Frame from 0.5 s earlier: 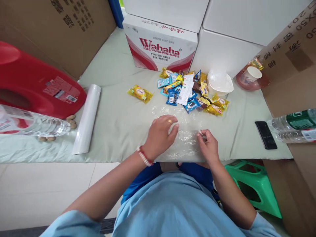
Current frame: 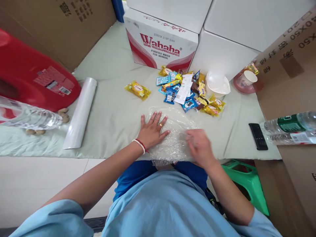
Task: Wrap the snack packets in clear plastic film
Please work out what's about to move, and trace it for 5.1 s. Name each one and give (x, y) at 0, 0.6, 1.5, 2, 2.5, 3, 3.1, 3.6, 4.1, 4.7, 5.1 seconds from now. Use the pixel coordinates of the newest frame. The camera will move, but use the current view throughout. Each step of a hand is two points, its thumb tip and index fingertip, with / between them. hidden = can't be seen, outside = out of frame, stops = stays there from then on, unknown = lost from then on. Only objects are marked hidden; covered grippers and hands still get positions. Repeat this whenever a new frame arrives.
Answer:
clear plastic film sheet: (174, 137) (168, 139) (173, 137) (171, 137) (171, 137) (171, 135) (171, 136) (168, 138) (166, 139) (170, 137) (169, 138)
brown snack packet: (199, 105) (199, 105) (199, 105) (193, 102) (194, 105) (195, 118) (181, 121) (174, 128) (168, 130) stops
left hand: (169, 130)/(168, 117) (163, 121)/(162, 111) (157, 126)/(154, 113) stops
right hand: (188, 139)/(184, 134) (180, 143)/(174, 137) (207, 127)/(206, 122) (191, 103)/(191, 103) (194, 109)/(196, 105) (189, 123)/(188, 121) (182, 127)/(180, 123) (181, 133)/(178, 125) (176, 135)/(172, 128) (198, 94)/(198, 87) (192, 92)/(194, 83)

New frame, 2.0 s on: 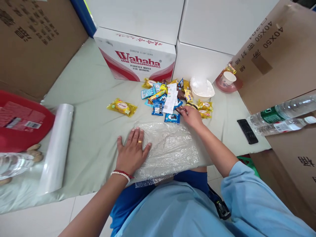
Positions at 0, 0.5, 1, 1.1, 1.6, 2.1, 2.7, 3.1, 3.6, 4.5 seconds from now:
clear plastic film sheet: (165, 150) (165, 150) (165, 148) (165, 149) (163, 152) (160, 154) (165, 150) (163, 152) (162, 154) (160, 153)
brown snack packet: (181, 110) (183, 112) (185, 127) (172, 132) (167, 140) (161, 144) stops
brown snack packet: (181, 95) (181, 95) (181, 95) (181, 95) (181, 95) (181, 95) (181, 94) (180, 95) (161, 144) (160, 142)
right hand: (179, 112)/(179, 111) (184, 116)/(185, 111) (181, 133)/(179, 131) (175, 138)/(172, 135) (176, 144)/(171, 136) (170, 148)/(165, 141) (185, 101)/(184, 94) (179, 100)/(179, 91) (163, 151)/(157, 139) (166, 150)/(160, 138)

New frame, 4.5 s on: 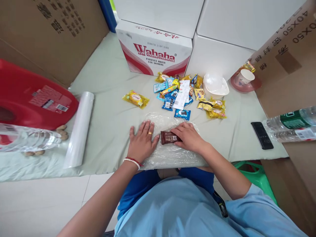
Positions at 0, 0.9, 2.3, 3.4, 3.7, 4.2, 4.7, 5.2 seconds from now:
clear plastic film sheet: (168, 147) (167, 146) (172, 137) (174, 132) (173, 132) (165, 134) (163, 137) (175, 139)
brown snack packet: (169, 139) (169, 139) (172, 142) (176, 141) (175, 140) (170, 138) stops
brown snack packet: (169, 136) (170, 139) (171, 141) (175, 140) (174, 139) (169, 137) stops
left hand: (158, 136)/(155, 123) (157, 136)/(155, 124) (161, 139)/(159, 120) (170, 139)/(173, 134) (170, 140)/(171, 135) (167, 138)/(169, 141) (156, 124)/(151, 122) (168, 142)/(170, 140)
right hand: (174, 144)/(170, 132) (173, 146)/(169, 134) (197, 150)/(190, 150) (180, 121)/(176, 118) (177, 120)/(176, 119) (177, 144)/(168, 137) (178, 149)/(167, 142) (172, 152)/(168, 148)

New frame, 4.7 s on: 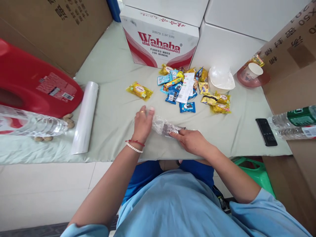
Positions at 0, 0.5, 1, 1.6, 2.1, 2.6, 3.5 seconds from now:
clear plastic film sheet: (165, 128) (177, 131) (179, 132) (167, 127) (178, 127) (187, 129) (182, 130)
brown snack packet: (171, 130) (172, 131) (173, 130) (166, 127) (177, 127) (187, 130) (182, 131)
brown snack packet: (171, 129) (173, 129) (173, 129) (166, 126) (177, 125) (188, 129) (181, 130)
left hand: (159, 116)/(154, 114) (170, 133)/(173, 131) (170, 140)/(175, 130) (160, 130)/(161, 125) (176, 136)/(181, 131) (175, 133)/(174, 131) (180, 131)/(169, 123)
right hand: (180, 141)/(169, 133) (174, 143)/(170, 139) (193, 133)/(192, 133) (171, 127)/(168, 126) (183, 133)/(182, 129) (195, 134)/(193, 126) (185, 136)/(183, 126)

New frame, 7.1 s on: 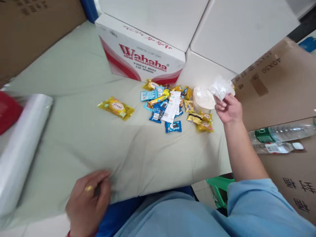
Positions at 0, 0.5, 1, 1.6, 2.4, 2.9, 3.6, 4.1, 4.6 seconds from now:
clear plastic film sheet: (221, 88) (165, 130) (162, 132) (163, 131) (164, 131) (164, 134) (157, 141) (154, 147) (160, 153)
left hand: (109, 178)/(113, 173) (162, 132)/(158, 131) (161, 134)/(154, 132) (161, 134)/(154, 134) (156, 134)/(150, 132) (166, 136)/(159, 127) (146, 130)/(142, 136) (145, 132)/(144, 137) (153, 155)/(147, 157)
right hand: (222, 93)/(224, 97) (172, 129)/(172, 128) (167, 133)/(164, 130) (170, 132)/(169, 130) (174, 131)/(173, 125) (174, 132)/(171, 133) (172, 133)/(171, 125) (161, 155)/(160, 147) (168, 153)/(167, 153)

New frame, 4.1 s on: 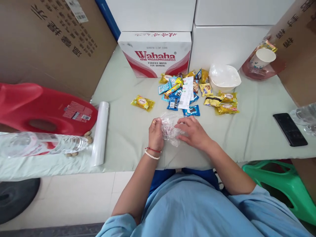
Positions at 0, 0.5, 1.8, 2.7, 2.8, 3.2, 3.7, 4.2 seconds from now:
clear plastic film sheet: (170, 129) (175, 134) (193, 136) (190, 143) (193, 141) (184, 141) (189, 137) (179, 138)
left hand: (161, 117)/(162, 122) (169, 135)/(166, 138) (158, 138)/(162, 141) (174, 147)/(179, 137) (176, 140)/(176, 130) (173, 141)/(169, 126) (166, 133)/(166, 125) (166, 139)/(165, 128)
right hand: (177, 135)/(175, 129) (182, 134)/(183, 134) (223, 124)/(223, 125) (205, 122)/(203, 120) (209, 119)/(207, 114) (193, 152)/(190, 139) (176, 172)/(168, 166) (172, 155)/(168, 147)

